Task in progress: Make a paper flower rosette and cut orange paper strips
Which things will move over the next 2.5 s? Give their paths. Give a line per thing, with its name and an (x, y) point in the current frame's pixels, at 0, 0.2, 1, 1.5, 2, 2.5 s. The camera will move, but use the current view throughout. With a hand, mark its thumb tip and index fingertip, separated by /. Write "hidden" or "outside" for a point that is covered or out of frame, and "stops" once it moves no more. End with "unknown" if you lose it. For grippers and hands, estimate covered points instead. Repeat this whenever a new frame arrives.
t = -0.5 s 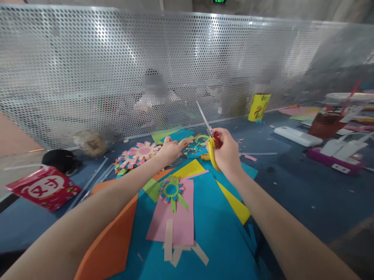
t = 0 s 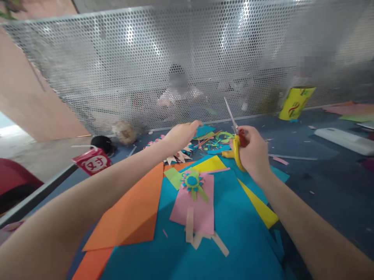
yellow and red scissors: (237, 136) (229, 140) (202, 169) (190, 190) (208, 167) (217, 154)
light orange paper sheet: (131, 210) (131, 210) (131, 210) (145, 219) (175, 212) (168, 183)
left hand: (196, 131)/(200, 125) (160, 170)/(163, 151) (134, 246)/(145, 227) outside/(192, 263) (135, 187)/(102, 171) (145, 188)/(150, 180)
right hand: (234, 144)/(234, 132) (227, 148)/(227, 136) (189, 177)/(194, 162) (171, 206)/(183, 187) (186, 183)/(192, 162) (202, 153)/(210, 157)

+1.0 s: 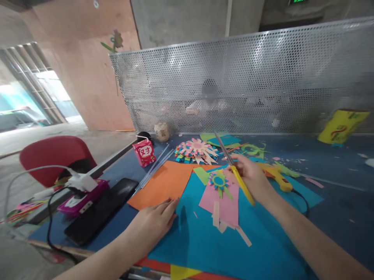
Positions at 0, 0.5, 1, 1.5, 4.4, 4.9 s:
yellow and red scissors: (233, 167) (224, 179) (242, 164) (250, 156) hidden hidden
light orange paper sheet: (164, 187) (184, 195) (204, 199) (197, 177) (167, 146) (166, 147)
left hand: (173, 213)/(179, 203) (205, 246)/(226, 226) (183, 168)/(157, 154) (186, 172)/(187, 169) (157, 156)/(157, 153) (156, 156)/(156, 154)
right hand: (221, 172)/(225, 161) (209, 188)/(217, 177) (222, 172)/(227, 158) (236, 154)/(242, 159) unknown

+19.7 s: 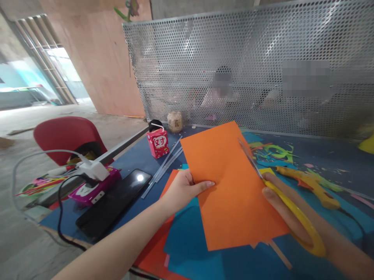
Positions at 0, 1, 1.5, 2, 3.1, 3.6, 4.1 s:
light orange paper sheet: (229, 185) (235, 193) (235, 198) (235, 202) (188, 201) (188, 206) (188, 206)
orange paper strip: hidden hidden (251, 144) (254, 147) (245, 170) stops
left hand: (215, 183)/(215, 176) (219, 190)/(220, 184) (220, 194)/(222, 188) (221, 198)/(224, 191) (184, 189)/(173, 160) (220, 166)/(214, 150) (238, 147)/(234, 142)

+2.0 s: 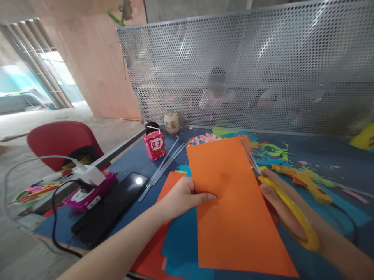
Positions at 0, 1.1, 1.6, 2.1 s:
light orange paper sheet: (231, 201) (186, 202) (185, 208) (185, 208)
orange paper strip: (248, 147) (240, 170) stops
left hand: (217, 198)/(220, 191) (181, 191)/(170, 162) (217, 167)/(210, 151) (234, 147)/(230, 142)

